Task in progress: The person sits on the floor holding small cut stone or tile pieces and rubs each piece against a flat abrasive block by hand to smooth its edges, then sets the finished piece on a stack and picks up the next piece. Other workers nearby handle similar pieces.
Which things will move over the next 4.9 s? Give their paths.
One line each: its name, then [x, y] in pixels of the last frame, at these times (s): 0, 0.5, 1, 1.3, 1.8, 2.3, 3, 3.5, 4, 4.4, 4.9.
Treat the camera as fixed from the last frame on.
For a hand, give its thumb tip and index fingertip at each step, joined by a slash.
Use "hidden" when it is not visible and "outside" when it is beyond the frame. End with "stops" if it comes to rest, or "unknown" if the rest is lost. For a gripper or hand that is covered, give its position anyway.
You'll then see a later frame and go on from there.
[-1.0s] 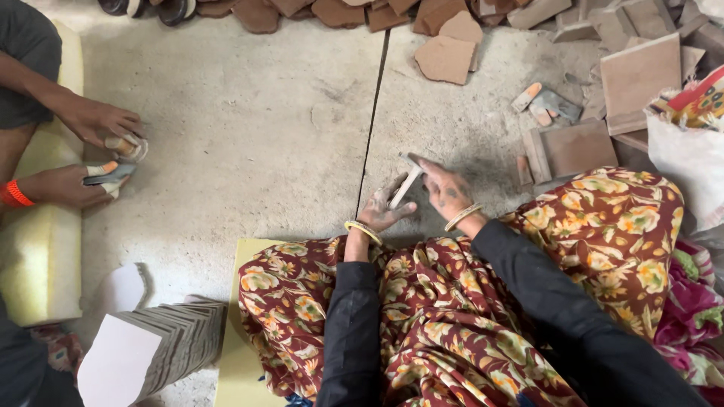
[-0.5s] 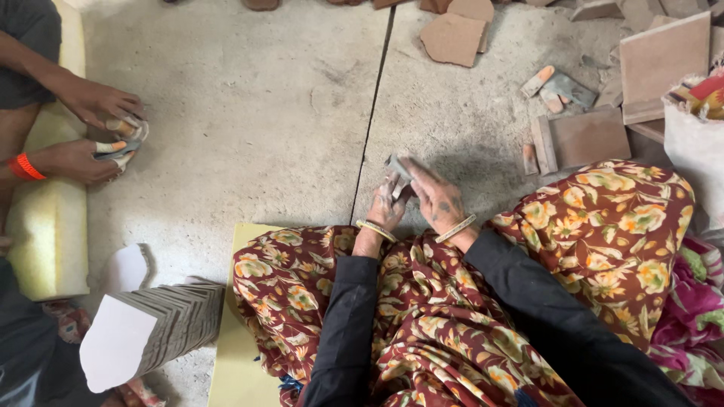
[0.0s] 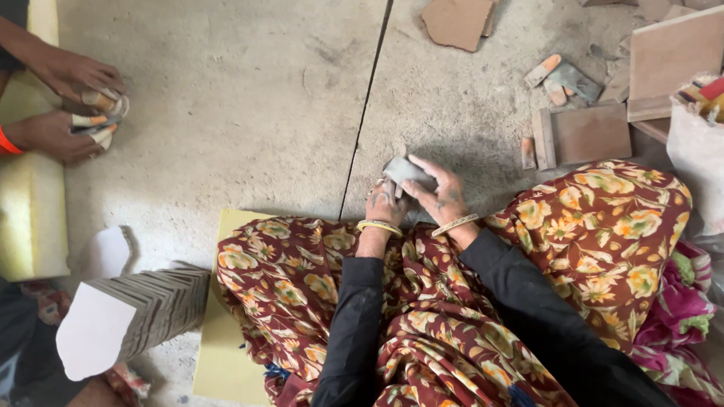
small brown tile piece: [397, 191] [408, 193] [406, 181] [405, 179] [409, 168] [401, 173] [406, 173] [407, 170] [421, 176] [418, 178] [412, 179]
grey-white abrasive block: [407, 172] [406, 166] [406, 153] [407, 149] [424, 136] [402, 142] [416, 136] [433, 141] [421, 138] [422, 141] [414, 144]
left hand: [407, 198]/[394, 178] [416, 202]/[404, 180] [421, 196]/[405, 164] [416, 194]/[404, 163] [415, 190]/[406, 162] [412, 189]/[401, 174] [408, 191]/[408, 170] [410, 184]/[404, 166] [421, 199]/[414, 181] [422, 194]/[408, 179] [421, 200]/[412, 173]
right hand: [403, 184]/[408, 158] [399, 177]/[403, 158] [403, 157]/[412, 138] [401, 157]/[409, 138] [419, 141]/[430, 125] [400, 145]/[412, 124] [410, 143]/[423, 126] [425, 137]/[431, 129] [415, 138]/[428, 134] [418, 144]/[431, 141] [409, 147]/[423, 138]

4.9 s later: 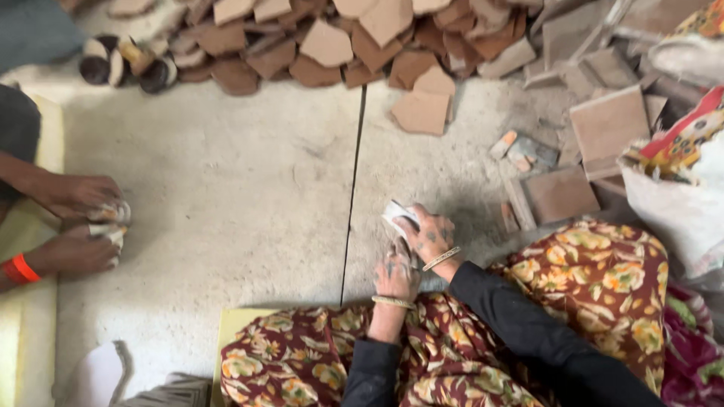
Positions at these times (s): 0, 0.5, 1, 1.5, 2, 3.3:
small brown tile piece: [405, 250] [401, 251] [399, 252] [390, 264] stops
grey-white abrasive block: [402, 218] [405, 219] [392, 219] [384, 235] [386, 239] [390, 231]
left hand: [417, 269]/[404, 244] [408, 268]/[393, 254] [408, 275]/[396, 266] [402, 289]/[392, 264] [407, 267]/[400, 251] [408, 283]/[387, 245]
right hand: [398, 222]/[409, 212] [401, 219]/[409, 223] [389, 216]/[397, 219] [380, 235]/[390, 235] [384, 236]/[395, 234] [388, 234]/[401, 228]

